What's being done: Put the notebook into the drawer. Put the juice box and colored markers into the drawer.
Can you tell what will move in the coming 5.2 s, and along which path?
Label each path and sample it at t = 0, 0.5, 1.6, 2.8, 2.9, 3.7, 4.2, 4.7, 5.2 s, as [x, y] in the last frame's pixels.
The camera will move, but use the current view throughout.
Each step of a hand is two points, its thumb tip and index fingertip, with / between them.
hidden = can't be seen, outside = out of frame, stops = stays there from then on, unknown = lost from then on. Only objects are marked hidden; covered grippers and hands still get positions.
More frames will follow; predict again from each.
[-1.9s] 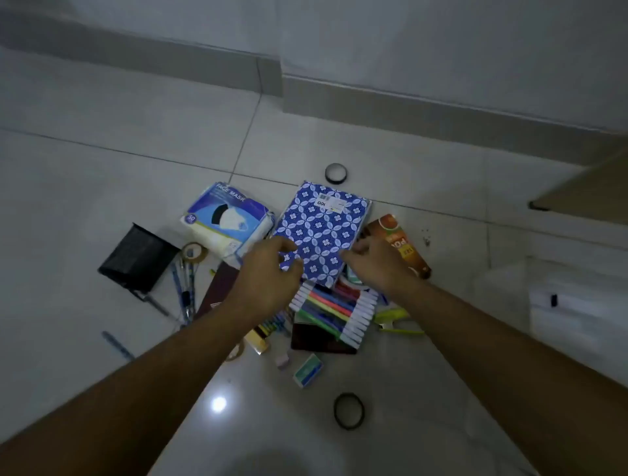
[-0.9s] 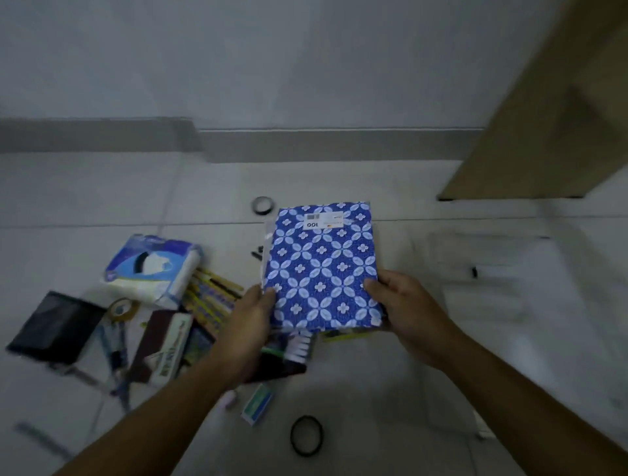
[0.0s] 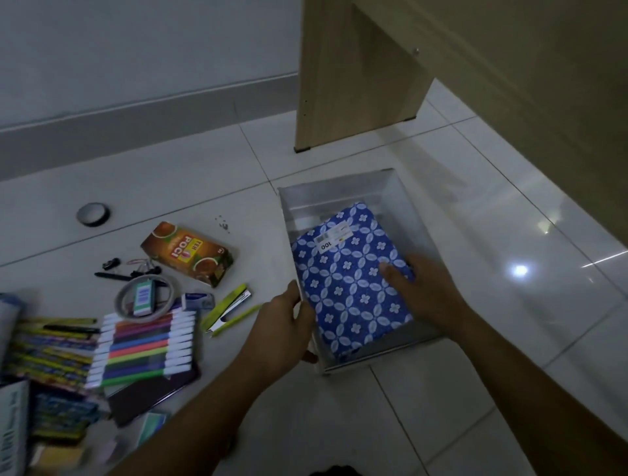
blue patterned notebook: [351, 280] [336, 306] [329, 322] stops
orange juice box: [187, 253] [187, 253] [177, 249] [352, 201] [364, 209] [363, 228] [373, 234] stops
pack of colored markers: [142, 349] [142, 349] [148, 341] [262, 263] [283, 265] [301, 268] [318, 256] [306, 249] [306, 252]
left hand: [313, 296]/[323, 284] [300, 309]/[296, 285] [141, 355]/[100, 359] [230, 253]/[236, 238] [252, 251]/[255, 232] [278, 256]/[274, 234] [287, 254]/[264, 228] [287, 257]/[274, 238] [229, 298]/[233, 291]
right hand: [379, 263]/[384, 275] [351, 317]/[366, 291] [184, 286]/[191, 239] [345, 231]/[376, 194] [356, 241]/[380, 207] [365, 224]/[366, 238] [346, 263]/[339, 260] [326, 270]/[333, 235] [297, 238]/[301, 226]

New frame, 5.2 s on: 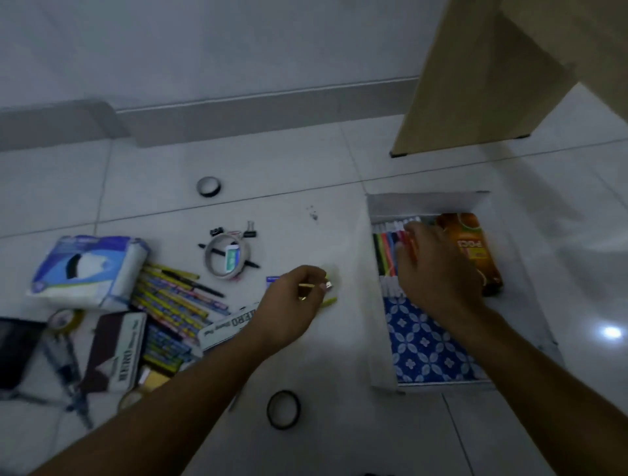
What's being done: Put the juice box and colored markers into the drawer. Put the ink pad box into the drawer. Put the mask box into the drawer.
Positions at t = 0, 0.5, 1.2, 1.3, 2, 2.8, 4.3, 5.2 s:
Hero stamp pad box: [228, 331] [228, 331] [229, 340] [227, 334] [234, 291] [433, 329] hidden hidden
Hero stamp pad box: [115, 351] [115, 351] [117, 349] [117, 349] [234, 284] [431, 323] [408, 339] hidden
blue and white face mask pack: [88, 272] [88, 272] [88, 272] [88, 272] [88, 272] [88, 272] [88, 272] [102, 269]
left hand: [323, 283]/[327, 278] [212, 313]/[217, 312] [137, 356]/[77, 353] [135, 351]/[97, 347] [214, 275]/[226, 268] [393, 329]/[383, 299] [390, 332]/[381, 298] [112, 284]/[106, 293]
right hand: [399, 241]/[403, 230] [235, 318]/[237, 294] [234, 344]/[233, 319] [234, 333]/[234, 315] [242, 276]/[243, 271] [447, 310]/[439, 300] [397, 361]/[413, 296] [167, 276]/[178, 261]

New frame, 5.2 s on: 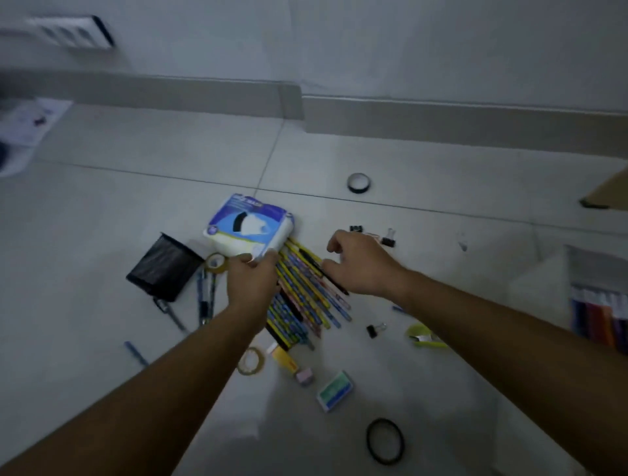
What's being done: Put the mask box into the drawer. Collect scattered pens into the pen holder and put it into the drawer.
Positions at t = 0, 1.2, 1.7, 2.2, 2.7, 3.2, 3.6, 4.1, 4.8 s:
blue and white face mask pack: [248, 228] [406, 232] outside [613, 322] outside outside outside hidden hidden
black mesh pen holder: [165, 267] [165, 267] [165, 267] [165, 267] [165, 267] [165, 267] [165, 267] [165, 256] [175, 296]
bunch of mostly yellow pencils: [309, 277] [309, 277] [309, 277] [309, 277] [309, 277] [309, 277] [309, 277] [309, 277] [296, 269]
left hand: [272, 249]/[262, 254] [388, 262]/[392, 249] [568, 352]/[546, 307] [581, 361]/[583, 307] [584, 364]/[576, 304] [537, 327]/[538, 295] [322, 256]/[330, 243] [188, 274]/[148, 239] [205, 313]/[162, 285]
right hand: [320, 259]/[329, 247] [459, 250]/[475, 234] outside outside outside [610, 297]/[626, 277] [353, 263]/[362, 247] [238, 270]/[252, 263] [271, 283]/[300, 253]

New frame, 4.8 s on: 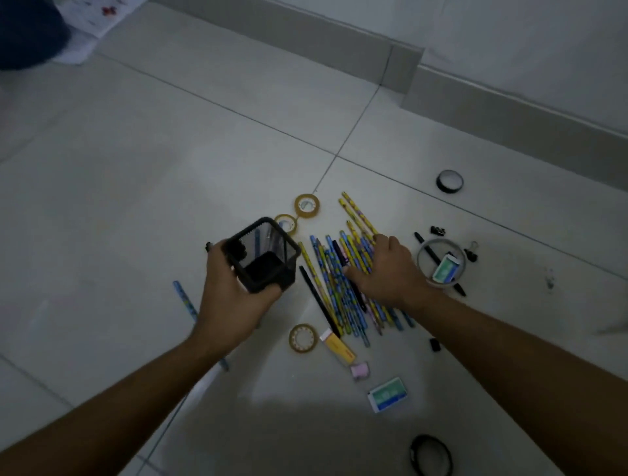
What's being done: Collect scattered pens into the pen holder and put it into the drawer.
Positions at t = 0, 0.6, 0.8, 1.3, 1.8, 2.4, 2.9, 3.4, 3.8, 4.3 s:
black mesh pen holder: [261, 255] [309, 277] [325, 278] [358, 277] [358, 274] [358, 270] [348, 270] [298, 262] [309, 274] [337, 274]
bunch of mostly yellow pencils: [371, 257] [375, 259] [392, 248] [414, 194] [388, 220] [380, 231] [350, 241] [282, 229] [299, 241] [332, 244]
bunch of mostly blue pencils: [336, 287] [336, 287] [336, 287] [336, 287] [336, 287] [336, 287] [336, 287] [347, 277] [374, 265] [422, 206]
left hand: [287, 282]/[248, 239] [322, 305]/[298, 258] [334, 302]/[318, 258] [363, 304]/[348, 252] [372, 304]/[351, 250] [371, 299]/[348, 246] [361, 294]/[340, 245] [310, 282]/[282, 239] [320, 295]/[293, 245] [346, 298]/[335, 251]
right hand: [344, 265]/[376, 241] [373, 259]/[377, 254] [380, 237]/[383, 243] [402, 154]/[405, 192] [388, 201]/[372, 220] [406, 205]/[402, 213] [380, 251]/[371, 232] [323, 281]/[356, 259] [363, 257]/[365, 264] [422, 187]/[409, 191]

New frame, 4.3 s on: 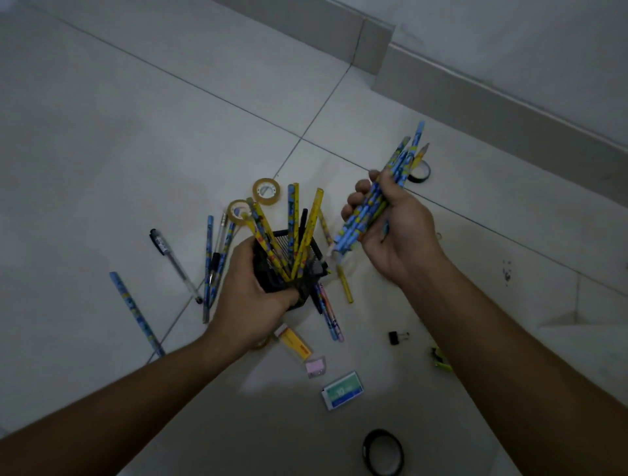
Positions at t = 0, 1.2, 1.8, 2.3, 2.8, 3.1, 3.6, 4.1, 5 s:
black mesh pen holder: [289, 267] [302, 262] [249, 253] [267, 269] [287, 270] [315, 272] [319, 274] [348, 292] [348, 291]
bunch of mostly yellow pencils: [289, 234] [289, 227] [230, 211] [253, 230] [274, 232] [302, 230] [306, 229] [340, 243] [341, 241]
bunch of mostly blue pencils: [381, 194] [321, 235] [263, 212] [283, 236] [305, 235] [332, 231] [331, 235] [367, 257] [367, 256]
small bunch of pink, blue and yellow pencils: [331, 304] [331, 304] [315, 283] [323, 283] [389, 243] [412, 216] [377, 242] [414, 275] [413, 275]
thin black pen: [404, 258] [404, 258] [404, 258] [404, 258] [404, 258] [404, 258] [404, 258] [404, 258] [416, 269]
left hand: [299, 292]/[287, 242] [314, 289]/[290, 234] [263, 269]/[232, 221] [274, 290]/[248, 235] [294, 293]/[276, 239] [324, 293]/[299, 237] [328, 295]/[306, 239] [357, 313]/[341, 251] [356, 311]/[340, 250]
right hand: [382, 174]/[369, 178] [333, 216]/[345, 192] [293, 266]/[327, 246] [328, 265]/[324, 258] [408, 181]/[401, 202] [431, 154]/[406, 173] [399, 184]/[365, 188] [460, 288]/[456, 279] [424, 273]/[425, 277]

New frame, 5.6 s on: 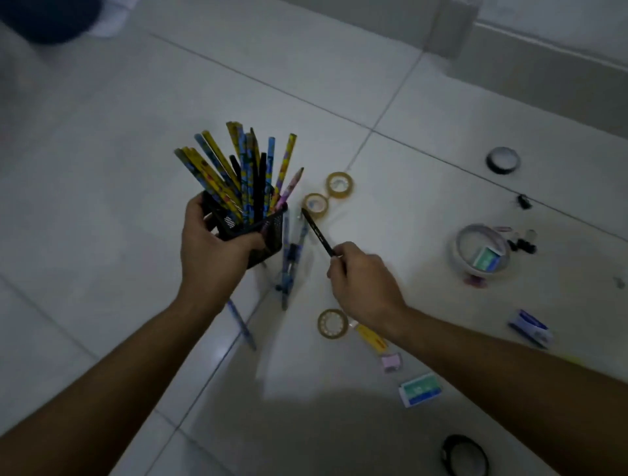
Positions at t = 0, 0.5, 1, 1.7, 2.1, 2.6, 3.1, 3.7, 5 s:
black mesh pen holder: [247, 228] [172, 241] [184, 230] [224, 242] [155, 235] [258, 267] [296, 258] [319, 258] outside
bunch of mostly yellow pencils: [218, 179] [124, 196] [137, 183] [186, 201] [95, 184] [229, 231] [269, 214] [287, 206] hidden
bunch of mostly blue pencils: [247, 177] [157, 185] [168, 172] [218, 193] [136, 174] [257, 228] [298, 226] [322, 213] hidden
small bunch of pink, blue and yellow pencils: [281, 182] [193, 181] [204, 169] [251, 192] [176, 171] [283, 253] [316, 242] [363, 225] hidden
thin black pen: [321, 236] [283, 222] [254, 238] [312, 230] [248, 299] hidden hidden hidden hidden
bunch of clear pens and blue pencils: [292, 255] [284, 241] [251, 257] [306, 238] [234, 297] [287, 119] [310, 190] [324, 228] hidden
blue patterned pencil: [241, 324] [241, 324] [229, 259] [212, 351] [212, 351] [212, 351] hidden hidden hidden
left hand: [264, 241]/[228, 192] [190, 244]/[145, 208] [199, 236]/[158, 199] [235, 256]/[196, 212] [169, 246]/[122, 204] [273, 289]/[235, 242] [310, 282]/[278, 225] [331, 285]/[301, 222] outside
right hand: [336, 257]/[333, 258] [219, 280]/[287, 225] [257, 271]/[265, 265] [297, 240]/[310, 233] [223, 304]/[243, 317] [288, 101]/[267, 135] [292, 152]/[301, 146] [365, 141]/[353, 107] outside

